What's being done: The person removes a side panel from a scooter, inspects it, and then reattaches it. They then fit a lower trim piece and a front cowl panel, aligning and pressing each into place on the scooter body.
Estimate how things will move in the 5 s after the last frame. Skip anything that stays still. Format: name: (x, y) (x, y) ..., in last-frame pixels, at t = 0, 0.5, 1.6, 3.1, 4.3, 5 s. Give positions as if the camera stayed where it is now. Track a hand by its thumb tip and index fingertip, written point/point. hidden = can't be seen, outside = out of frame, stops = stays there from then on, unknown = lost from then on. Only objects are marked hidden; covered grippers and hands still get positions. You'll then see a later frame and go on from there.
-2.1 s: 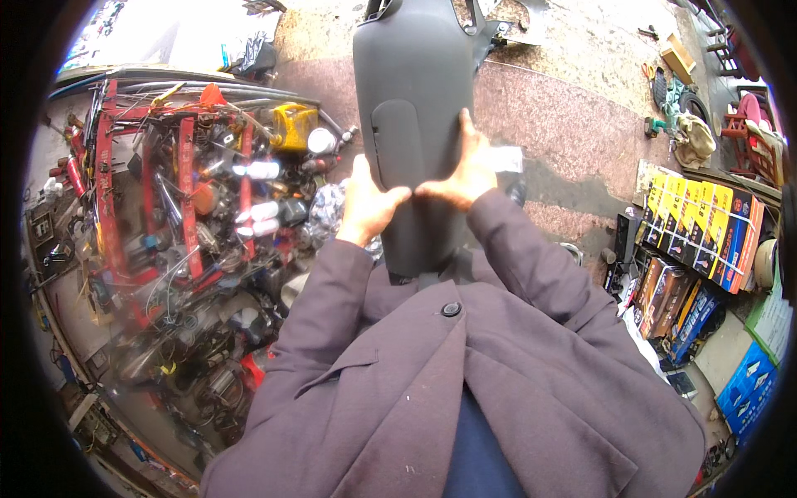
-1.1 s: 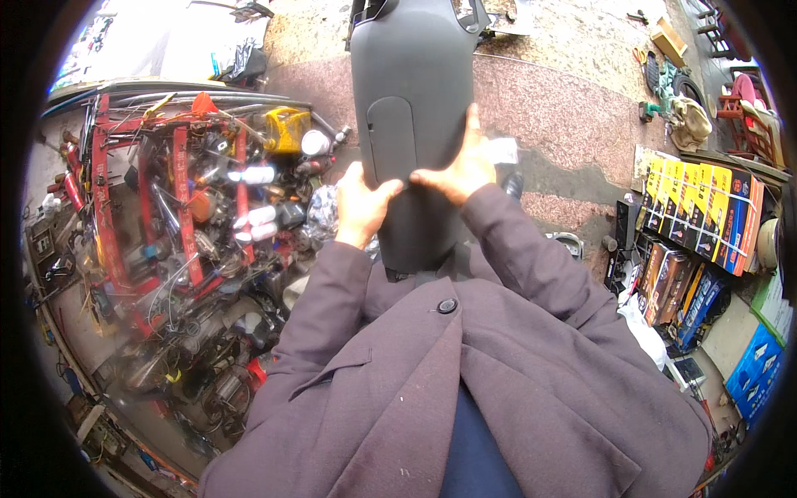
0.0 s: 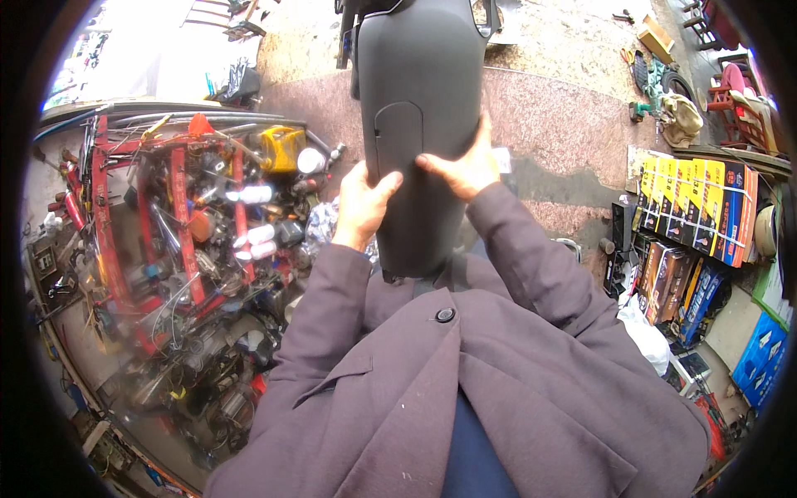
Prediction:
long gray plastic scooter side panel: (418, 122) (437, 60) (202, 184) (186, 32) (194, 4) outside
left hand: (397, 172)/(392, 158) (360, 36)/(372, 42) (220, 121)/(232, 91) (193, 46)/(207, 41) (189, 17)/(205, 9) outside
right hand: (419, 163)/(486, 111) (448, 124)/(471, 79) (299, 183)/(242, 172) (229, 40)/(213, 32) outside outside

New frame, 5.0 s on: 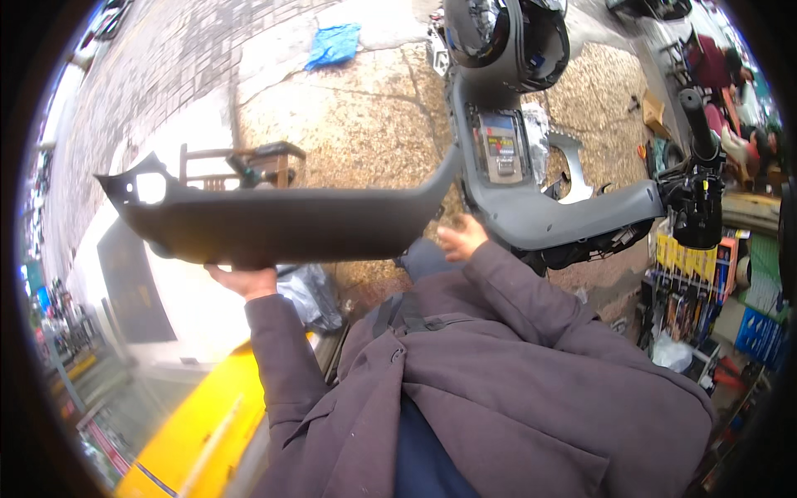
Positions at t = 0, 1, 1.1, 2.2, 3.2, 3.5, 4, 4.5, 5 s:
long gray plastic scooter side panel: (284, 224) (367, 116) (370, 117) (419, 154) (449, 148) stops
left hand: (206, 258)/(228, 227) (334, 41)/(352, 51) (338, 42)/(354, 52) (416, 87)/(422, 99) (432, 83)/(444, 98) (433, 82)/(443, 97) (435, 83)/(444, 97) (438, 83)/(450, 94) (438, 81)/(451, 93)
right hand: (437, 229)/(453, 218) (435, 187)/(425, 190) (437, 191)/(425, 193) (442, 221)/(438, 223) (472, 203)/(475, 204) (477, 206)/(479, 206) (484, 215)/(484, 214) (481, 208)/(489, 210) (479, 209)/(484, 212)

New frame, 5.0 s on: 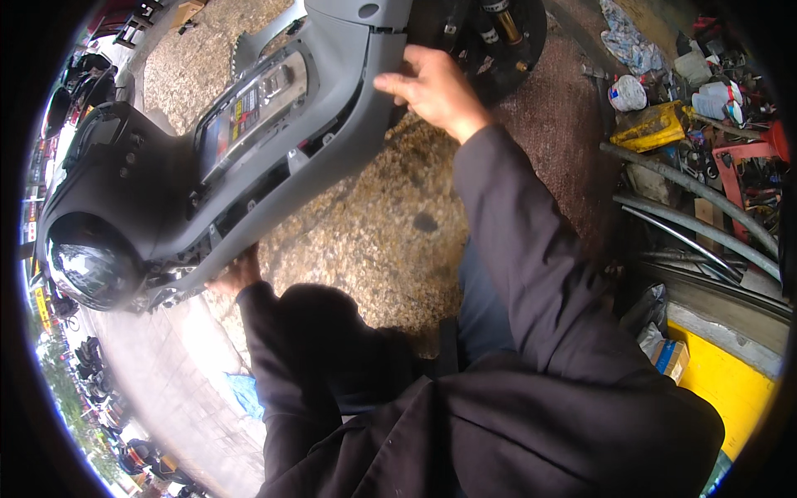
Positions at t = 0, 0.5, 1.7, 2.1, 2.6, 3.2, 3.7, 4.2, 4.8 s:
left hand: (200, 277)/(218, 242) (202, 269)/(218, 242) (205, 272)/(223, 248) (207, 271)/(230, 247) (211, 275)/(237, 248) (217, 274)/(238, 245) (215, 274)/(238, 243) (210, 276)/(235, 249) (202, 276)/(229, 252)
right hand: (375, 83)/(380, 71) (375, 73)/(373, 67) (377, 70)/(373, 63) (381, 71)/(379, 66) (401, 71)/(394, 61) (416, 56)/(408, 48) (417, 54)/(409, 50) (412, 57)/(402, 53) (407, 55)/(397, 51)

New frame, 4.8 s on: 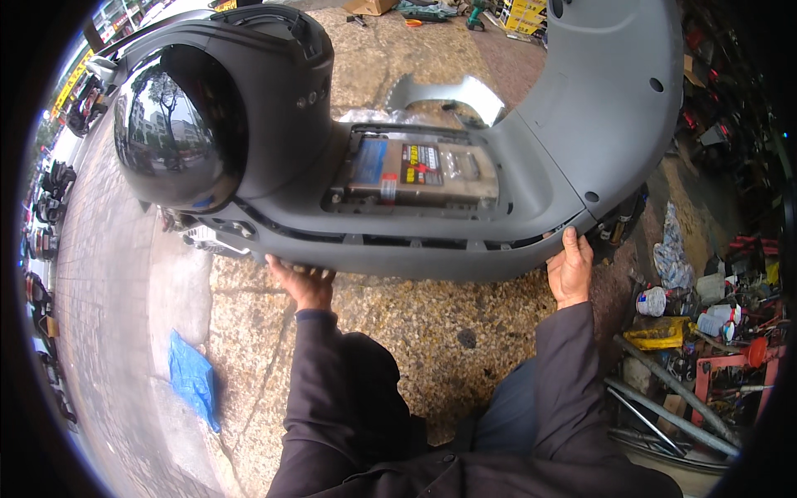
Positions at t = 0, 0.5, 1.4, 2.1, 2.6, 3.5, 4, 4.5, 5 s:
long gray plastic scooter side panel: (396, 260) (400, 261) (399, 258) (365, 251) (366, 251) (383, 250) (409, 254) stops
left hand: (266, 256)/(293, 251) (262, 253)/(289, 249) (266, 250)/(289, 248) (277, 246)/(294, 244) (279, 246)/(293, 245) (275, 246)/(291, 247) (267, 247)/(281, 247) stops
right hand: (571, 226)/(562, 216) (568, 226)/(560, 217) (562, 227)/(559, 218) (567, 223)/(568, 205) (570, 223)/(570, 204) (565, 223)/(567, 211) (560, 221)/(556, 219) (580, 211)/(563, 204) (584, 209)/(561, 210)

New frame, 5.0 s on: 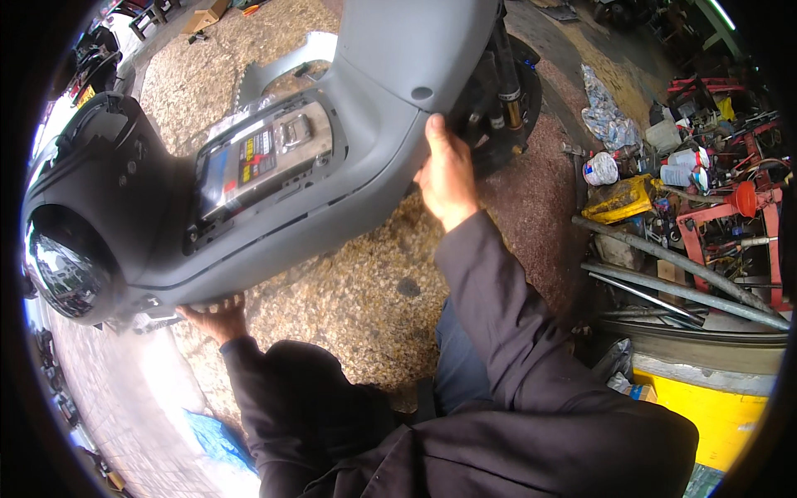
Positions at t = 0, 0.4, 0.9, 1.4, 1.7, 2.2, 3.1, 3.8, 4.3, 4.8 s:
long gray plastic scooter side panel: (284, 249) (283, 247) (280, 249) (263, 260) (263, 256) (276, 262) (284, 252) (274, 261) (281, 253) (280, 244)
left hand: (177, 305)/(201, 293) (176, 306)/(200, 294) (177, 306)/(200, 297) (176, 306)/(199, 300) (178, 312)/(196, 311) (391, 143)/(352, 110) (398, 122)/(356, 118) (325, 223)/(303, 224) (259, 258)/(265, 260) (263, 244)/(263, 250)
right hand: (432, 111)/(412, 124) (433, 108)/(417, 112) (463, 112)/(452, 141) (377, 172)/(406, 178) (382, 127)/(399, 144) (419, 119)/(414, 104) (418, 114)/(414, 103) (397, 154)/(395, 147) (387, 176)/(411, 142) (414, 179)/(440, 151)

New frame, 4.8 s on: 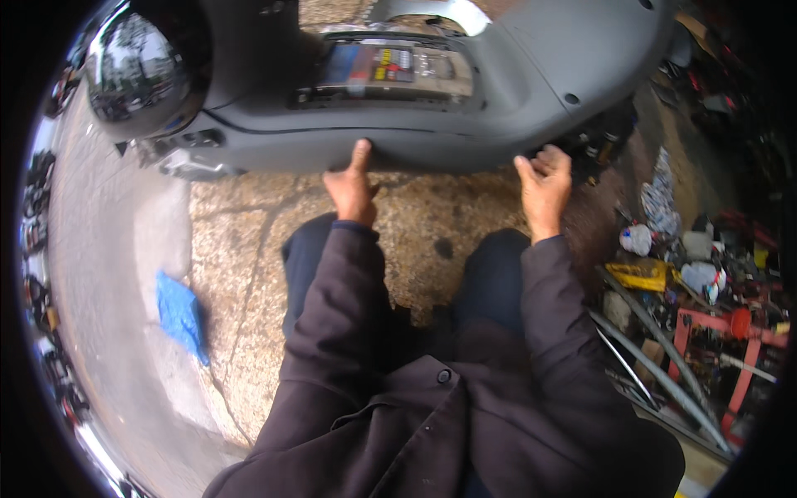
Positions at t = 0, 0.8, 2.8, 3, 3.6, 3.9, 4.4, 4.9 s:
long gray plastic scooter side panel: (374, 149) (393, 143) (382, 134) (380, 133) (377, 133) (347, 142) (332, 152) (305, 152)
left hand: (363, 139)/(350, 148) (341, 139)/(320, 158) (321, 130)/(322, 142) (320, 129)/(323, 141) (319, 131)/(325, 137) (319, 141)/(325, 155) (302, 153)/(318, 154) (329, 145)/(323, 154)
right hand: (516, 158)/(544, 149) (500, 162)/(493, 162) (435, 175)/(435, 159) (429, 174)/(428, 158) (421, 177)/(421, 162) (405, 185)/(404, 185) (371, 135)/(384, 99) (330, 137)/(355, 94)

